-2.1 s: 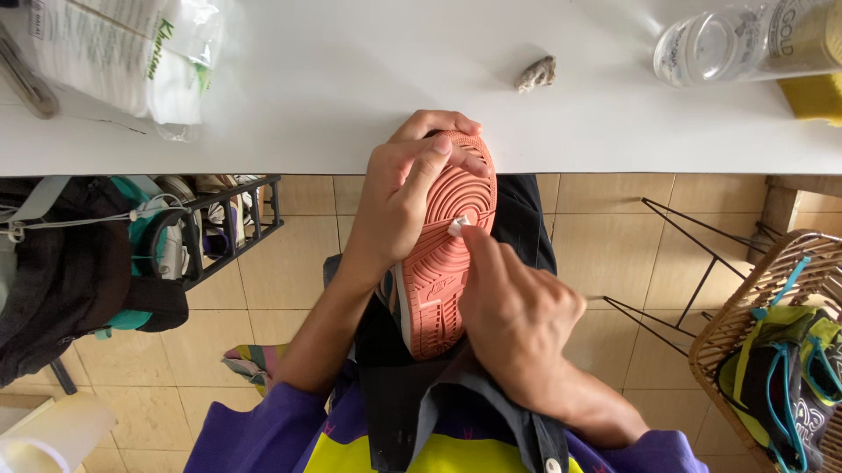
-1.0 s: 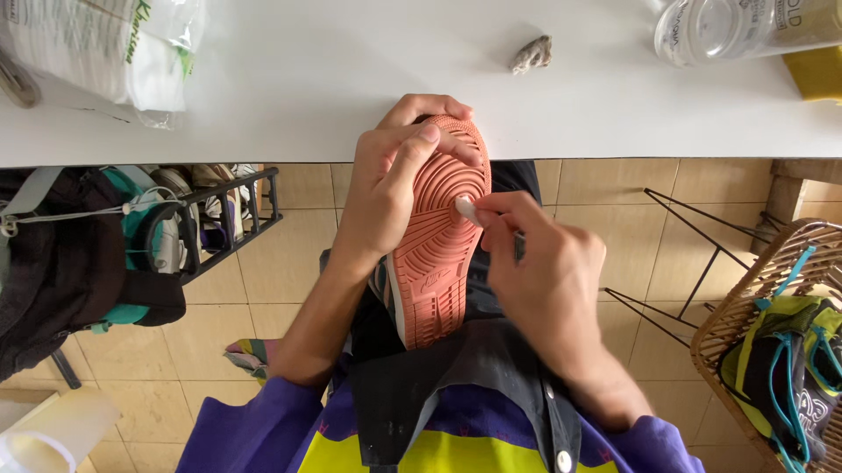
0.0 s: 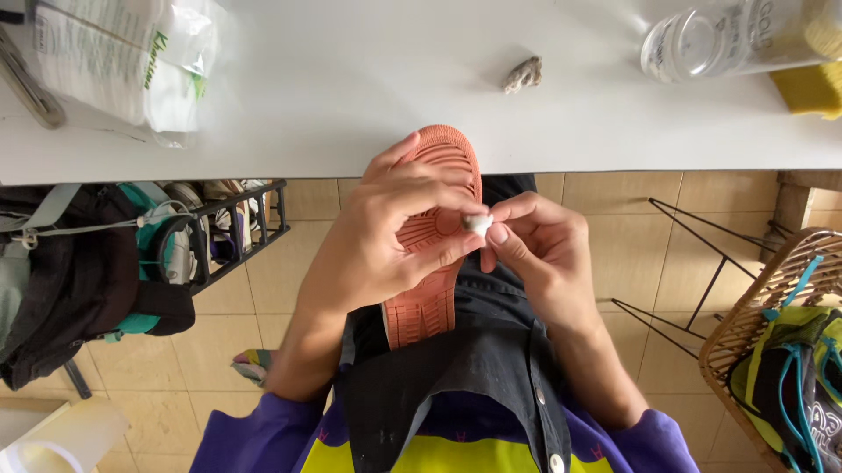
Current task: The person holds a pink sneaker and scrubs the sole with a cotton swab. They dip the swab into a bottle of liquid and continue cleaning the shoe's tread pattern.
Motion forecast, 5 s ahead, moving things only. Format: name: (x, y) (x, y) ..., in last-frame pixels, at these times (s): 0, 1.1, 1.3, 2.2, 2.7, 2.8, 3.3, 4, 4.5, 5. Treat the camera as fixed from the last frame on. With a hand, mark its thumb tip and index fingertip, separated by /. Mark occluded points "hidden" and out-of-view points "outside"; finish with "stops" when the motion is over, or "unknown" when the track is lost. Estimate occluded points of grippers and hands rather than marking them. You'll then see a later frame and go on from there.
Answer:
sneaker with pink sole: (429, 243) (419, 260) (420, 259) (419, 249) (419, 231) (418, 231) (418, 249) (431, 246) stops
white cotton wad: (478, 225) (467, 209) (469, 206) (468, 229) (449, 229) (451, 226) (497, 200) (469, 217) (509, 214) (458, 217)
left hand: (482, 243)/(483, 213) (467, 228)/(467, 207) (455, 221)/(469, 208) (435, 180)/(489, 156) (425, 123)/(478, 160) (429, 123)/(478, 163) (428, 133)/(477, 165) (435, 128)/(480, 169) (429, 136)/(475, 168) (427, 135)/(474, 168)
right hand: (490, 230)/(489, 227) (482, 220)/(481, 212) (492, 205)/(484, 209) (484, 229)/(477, 235) (475, 239)/(459, 229) (472, 235)/(458, 225) (522, 206)/(507, 207) (507, 237)/(474, 229) (525, 219)/(517, 213) (488, 215)/(455, 211)

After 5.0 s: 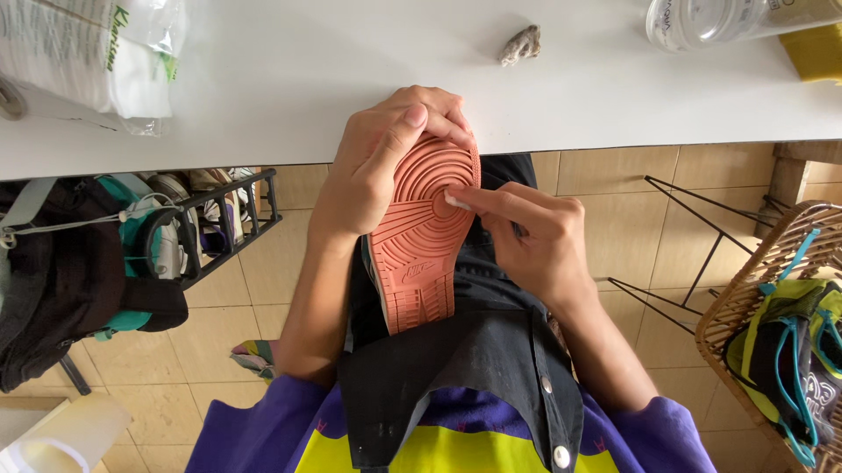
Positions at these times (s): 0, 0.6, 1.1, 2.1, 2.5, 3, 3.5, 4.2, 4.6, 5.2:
sneaker with pink sole: (421, 230) (417, 228) (419, 228) (409, 229) (412, 226) (414, 221) (413, 227) (409, 233) (407, 232) (404, 244)
white cotton wad: (455, 200) (445, 225) (518, 171) (521, 188) (480, 198) (479, 194) (506, 193) (484, 192) (482, 174) (464, 158)
left hand: (420, 110)/(472, 146) (420, 111)/(467, 150) (460, 150)/(474, 130) (453, 152)/(466, 141) (457, 146)/(468, 139) (456, 145)/(469, 142) (453, 153)/(466, 143) (480, 207)/(463, 190) (476, 202)/(465, 172) (457, 181)/(463, 159)
right hand: (486, 196)/(452, 193) (487, 210)/(445, 220) (550, 170)/(527, 175) (547, 192)/(535, 196) (501, 198)/(484, 202) (501, 199)/(485, 188) (544, 193)/(512, 196) (495, 196)/(493, 189) (500, 167)/(493, 185) (486, 166)/(471, 172)

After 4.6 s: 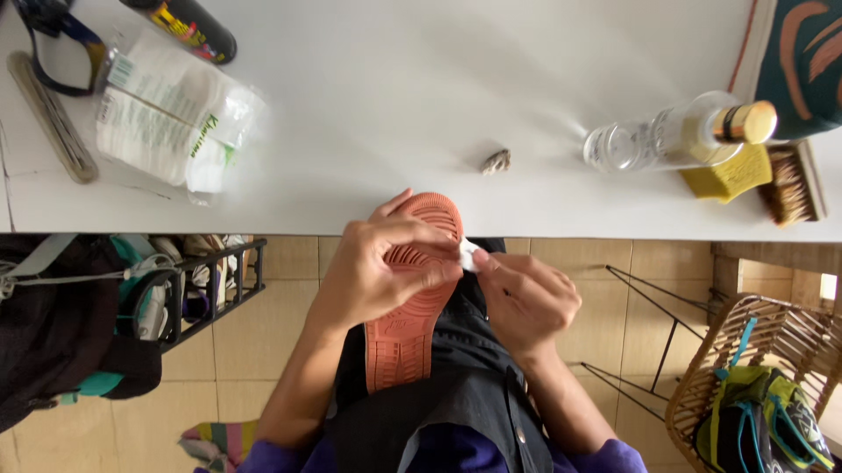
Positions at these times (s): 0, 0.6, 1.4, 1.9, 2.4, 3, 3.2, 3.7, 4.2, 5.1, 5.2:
sneaker with pink sole: (410, 296) (406, 306) (396, 311) (391, 299) (399, 293) (398, 301) (401, 299) (407, 295) (406, 296) (411, 311) (409, 302)
white cotton wad: (468, 255) (456, 243) (445, 263) (438, 275) (426, 285) (428, 298) (456, 269) (459, 272) (460, 276) (493, 268) (482, 267)
left hand: (464, 275)/(457, 253) (450, 259)/(455, 243) (465, 276)/(461, 261) (425, 262)/(443, 232) (411, 204)/(458, 218) (399, 205)/(457, 223) (399, 202)/(455, 223) (405, 204)/(457, 224) (457, 244)/(460, 224) (443, 209)/(469, 207) (435, 200)/(462, 206)
right hand: (482, 251)/(476, 264) (471, 250)/(461, 254) (478, 258)/(466, 266) (447, 270)/(443, 278) (449, 283)/(432, 291) (449, 295)/(435, 306) (477, 273)/(460, 274) (473, 270)/(457, 264) (497, 272)/(473, 278) (493, 271)/(491, 267) (484, 265)/(480, 263)

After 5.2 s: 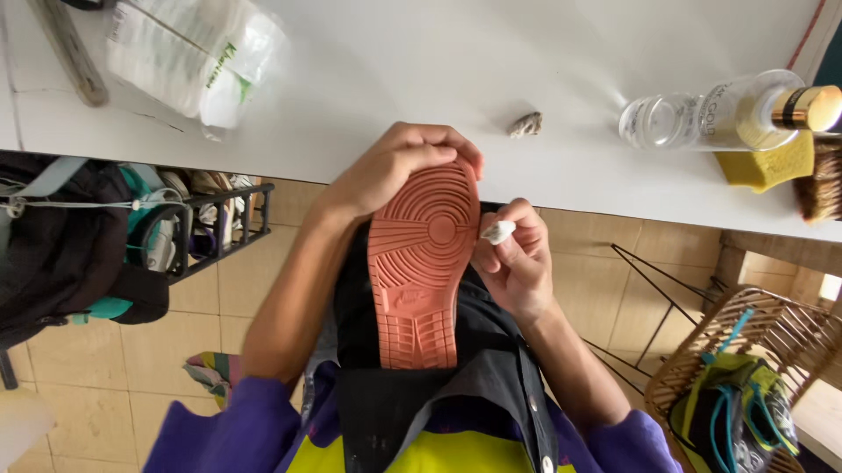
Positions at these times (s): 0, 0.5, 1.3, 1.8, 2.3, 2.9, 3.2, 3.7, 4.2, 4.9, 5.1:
sneaker with pink sole: (421, 260) (423, 244) (428, 243) (426, 237) (434, 240) (431, 239) (437, 235) (442, 230) (444, 221) (456, 224) (455, 230)
white cotton wad: (497, 231) (489, 243) (486, 223) (483, 213) (483, 216) (503, 231) (502, 223) (500, 212) (518, 186) (520, 171) (522, 173)
thin metal pick: hidden hidden hidden (550, 204) (544, 215) hidden hidden hidden hidden hidden (545, 177)
left hand: (458, 156)/(486, 166) (498, 188)/(500, 182) (489, 169)/(493, 169) (485, 165)/(491, 166) (488, 165)/(494, 168) (493, 173)/(495, 173) (495, 172)/(499, 169) (499, 165)/(500, 169) (508, 199)/(524, 160) (514, 175)/(520, 154) (510, 168)/(516, 154)
right hand: (500, 230)/(496, 227) (489, 241)/(489, 236) (512, 214)/(500, 217) (506, 203)/(497, 206) (498, 217)/(491, 209) (525, 224)/(514, 220) (548, 205)/(513, 222) (525, 203)/(506, 202) (530, 189)/(528, 185) (529, 175)/(525, 173) (515, 184)/(532, 162)

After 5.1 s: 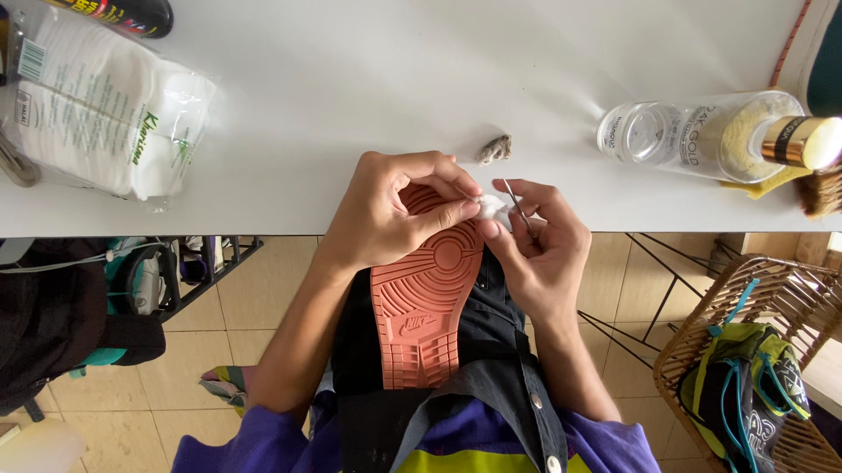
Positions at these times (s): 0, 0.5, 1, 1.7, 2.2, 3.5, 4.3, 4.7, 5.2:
sneaker with pink sole: (424, 282) (427, 292) (428, 313) (416, 325) (413, 329) (413, 317) (409, 307) (416, 297) (430, 290)
white cotton wad: (492, 209) (485, 216) (475, 230) (482, 223) (489, 232) (473, 244) (465, 279) (461, 260) (456, 264)
thin metal pick: (518, 208) (511, 227) (490, 238) (494, 218) (519, 222) hidden hidden hidden hidden
left hand: (478, 209)/(483, 195) (480, 216)/(483, 211) (482, 228)/(483, 215) (481, 256)/(486, 218) (479, 242)/(487, 228) (472, 241)/(467, 224) (415, 174)/(459, 205) (413, 181)/(450, 202) (433, 173)/(454, 204)
right hand: (487, 219)/(504, 190) (489, 217)/(503, 205) (486, 229)/(486, 225) (477, 219)/(489, 210) (475, 231)/(485, 223) (469, 246)/(476, 231) (459, 275)/(454, 270) (482, 261)/(462, 257) (487, 273)/(460, 266)

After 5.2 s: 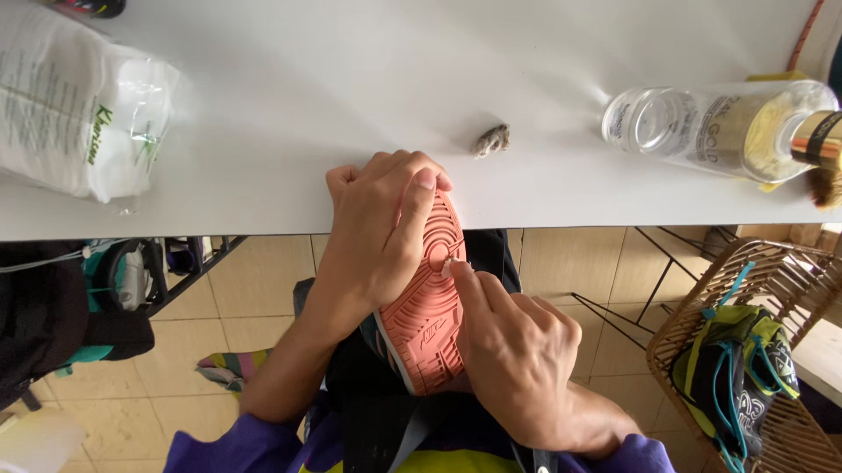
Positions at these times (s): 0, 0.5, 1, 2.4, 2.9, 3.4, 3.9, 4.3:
sneaker with pink sole: (424, 296) (422, 283) (396, 282) stops
white cotton wad: (451, 264) (468, 252) (454, 258) (457, 212) (457, 209) (450, 194) (443, 211) (446, 217)
left hand: (425, 170)/(448, 201) (418, 168)/(441, 196) (436, 204)/(448, 193) (454, 231)/(445, 201) (452, 223)/(445, 206) (443, 216)/(440, 194) (436, 214)/(440, 209) (448, 234)/(435, 220)
right hand: (484, 273)/(455, 266) (487, 255)/(473, 249) (481, 247)/(457, 245) (469, 215)/(472, 203) (465, 215)/(467, 200) (454, 210)/(458, 208) (486, 203)/(455, 211) (457, 224)/(456, 227)

